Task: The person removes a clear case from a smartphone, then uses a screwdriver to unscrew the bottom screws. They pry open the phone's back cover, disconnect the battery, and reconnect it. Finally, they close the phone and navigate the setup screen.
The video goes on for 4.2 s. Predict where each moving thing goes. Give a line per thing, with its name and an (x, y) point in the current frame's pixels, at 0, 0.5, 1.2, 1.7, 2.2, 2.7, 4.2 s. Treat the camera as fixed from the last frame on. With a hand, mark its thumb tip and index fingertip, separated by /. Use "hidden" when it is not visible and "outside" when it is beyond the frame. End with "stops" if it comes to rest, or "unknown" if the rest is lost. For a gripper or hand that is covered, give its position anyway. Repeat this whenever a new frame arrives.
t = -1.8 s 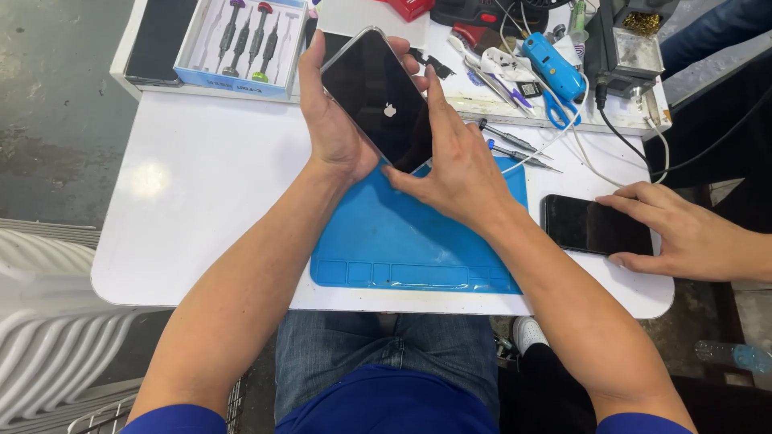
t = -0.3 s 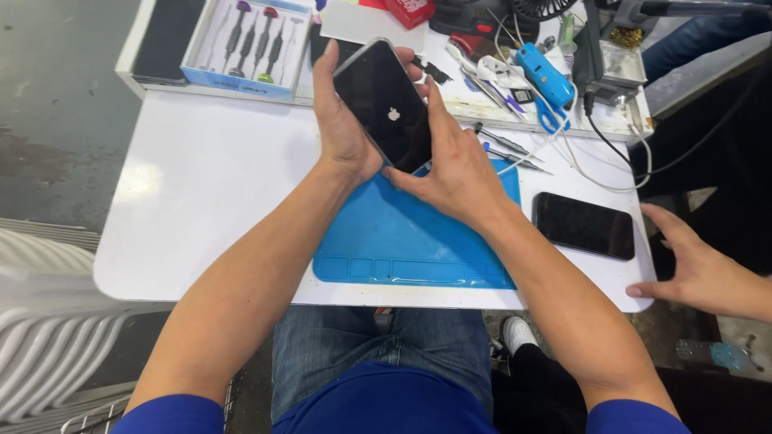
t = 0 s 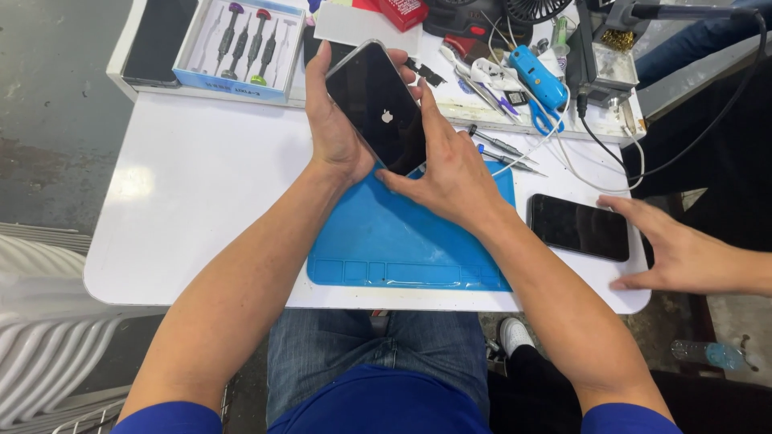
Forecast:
left hand: (327, 45)/(404, 64) (331, 43)/(406, 62) (330, 39)/(404, 58) (324, 55)/(400, 57) (330, 49)/(405, 57) (331, 58)/(404, 66) (345, 53)/(418, 61)

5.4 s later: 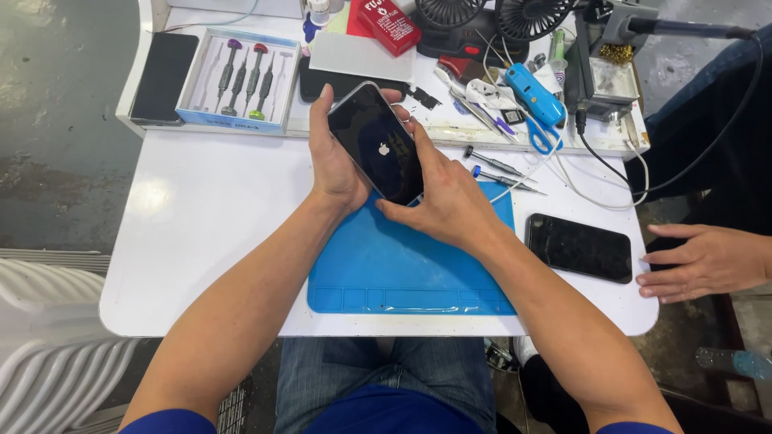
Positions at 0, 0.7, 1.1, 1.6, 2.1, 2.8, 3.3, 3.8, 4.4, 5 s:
left hand: (326, 88)/(401, 91) (318, 86)/(399, 88) (307, 84)/(385, 89) (306, 85)/(377, 89) (306, 83)/(376, 91) (307, 83)/(375, 92) (305, 91)/(375, 93) (315, 79)/(359, 89) (311, 82)/(362, 89) (317, 83)/(384, 92)
right hand: (379, 206)/(412, 121) (381, 207)/(421, 110) (387, 205)/(415, 120) (387, 195)/(412, 121) (385, 196)/(412, 125) (391, 207)/(410, 120) (394, 209)/(408, 126) (406, 164)/(412, 168) (398, 172)/(404, 169) (399, 183)/(409, 119)

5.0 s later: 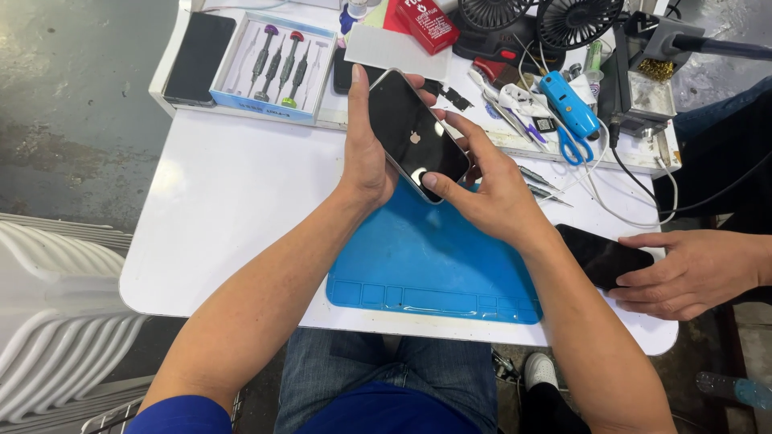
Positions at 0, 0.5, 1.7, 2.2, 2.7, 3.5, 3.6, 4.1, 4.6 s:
smartphone with lit screen: (415, 135) (451, 114) (465, 157) (464, 123) (469, 108) (467, 105) (468, 104) (472, 96) (480, 93)
clear phone case: (415, 135) (448, 116) (455, 164) (456, 127) (464, 110) (467, 105) (468, 104) (472, 96) (480, 93)
left hand: (358, 69)/(421, 84) (456, 119)/(460, 105) (442, 163)/(425, 165) (457, 150)/(470, 110) (461, 133)/(474, 100) (450, 118)/(458, 98) (453, 117)/(459, 95) (461, 145)/(458, 68) (461, 138)/(466, 75)
right hand: (428, 178)/(442, 114) (465, 150)/(465, 115) (470, 150)/(461, 133) (475, 144)/(475, 104) (479, 140)/(486, 97) (463, 159)/(482, 91) (466, 159)/(487, 86) (466, 154)/(501, 89) (476, 141)/(503, 91)

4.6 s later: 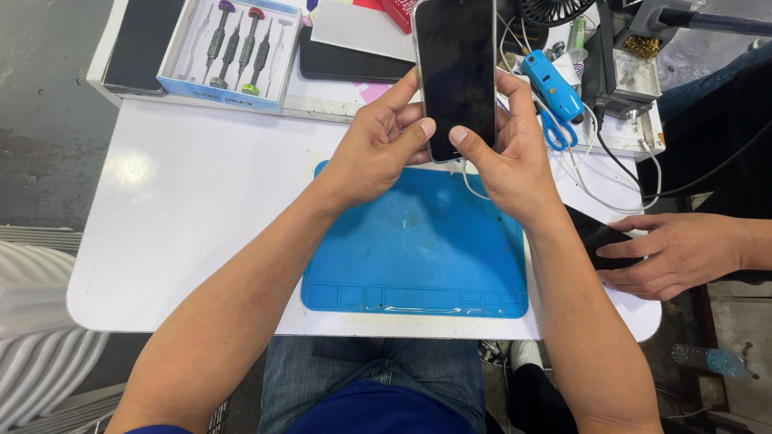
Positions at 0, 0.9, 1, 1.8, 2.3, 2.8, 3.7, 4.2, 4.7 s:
smartphone with lit screen: (456, 75) (461, 110) (460, 108) (460, 98) (458, 93) (459, 90) (461, 88) (465, 77) (464, 69)
clear phone case: (456, 75) (453, 113) (452, 111) (452, 102) (450, 97) (450, 94) (450, 90) (463, 78) (464, 69)
left hand: (437, 124)/(441, 56) (447, 138)/(448, 67) (444, 139)/(446, 69) (441, 137)/(440, 62) (436, 138)/(446, 58) (440, 133)/(448, 59) (441, 138)/(445, 62) (438, 130)/(444, 56) (432, 117)/(437, 49)
right hand: (453, 127)/(481, 73) (477, 119)/(474, 67) (476, 116)/(474, 66) (483, 112)/(485, 66) (479, 110)/(474, 62) (482, 106)/(476, 61) (459, 122)/(471, 65) (458, 131)/(492, 58) (462, 134)/(502, 52)

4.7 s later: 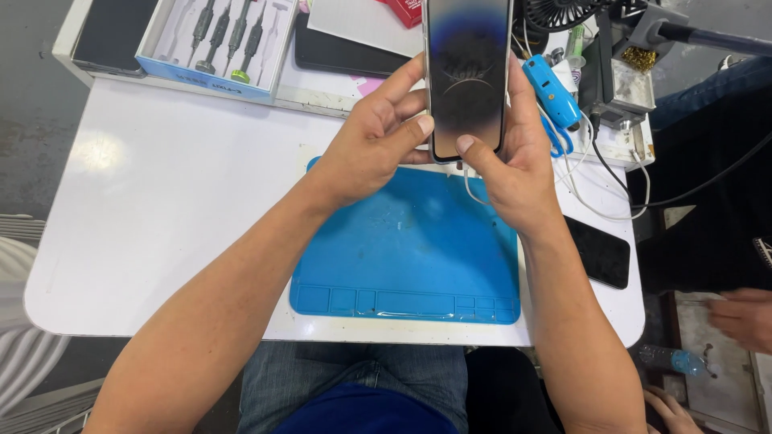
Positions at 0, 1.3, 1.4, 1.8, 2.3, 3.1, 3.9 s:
smartphone with lit screen: (468, 70) (407, 46) (406, 50) (377, 58) (395, 80) (390, 83) (395, 91)
clear phone case: (468, 70) (404, 51) (403, 55) (378, 62) (394, 81) (402, 79) (416, 85)
white charging cable: (569, 171) (578, 169) (576, 169) (599, 179) (586, 232) stops
left hand: (435, 116)/(441, 47) (410, 82)/(387, 35) (406, 85)/(383, 39) (395, 77)/(354, 12) (429, 78)/outside (415, 73)/(360, 5) (408, 75)/(389, 13)
right hand: (463, 135)/(505, 55) (450, 133)/(453, 134) (447, 135)/(451, 139) (492, 168)/(500, 157) (422, 166)/(423, 146) (423, 177)/(416, 154) (412, 181)/(409, 161)

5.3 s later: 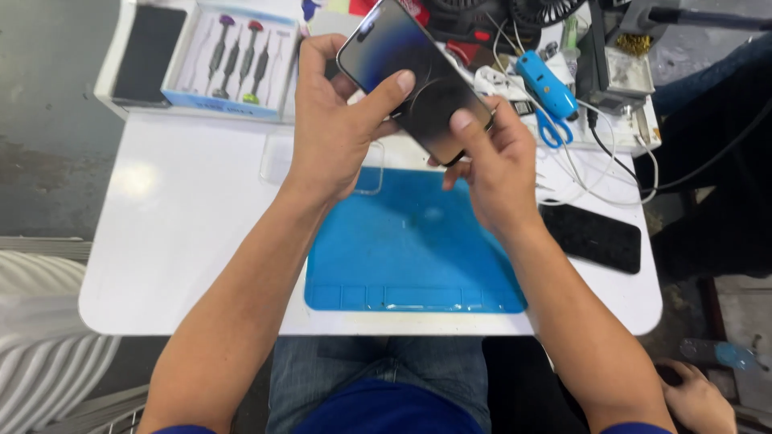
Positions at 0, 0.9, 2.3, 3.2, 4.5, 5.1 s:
smartphone with lit screen: (415, 82) (385, 238) (369, 233) stops
gray precision screwdriver with black cap: hidden (500, 155) (484, 227) (488, 226) (482, 227) (479, 228)
left hand: (406, 78)/(359, 57) (393, 264)/(398, 203) (388, 265)/(388, 202) stops
right hand: (457, 117)/(459, 113) (516, 170)/(508, 160) (481, 231)/(469, 223) (481, 235)/(475, 220) (483, 230)/(476, 237) (479, 232)/(477, 229)

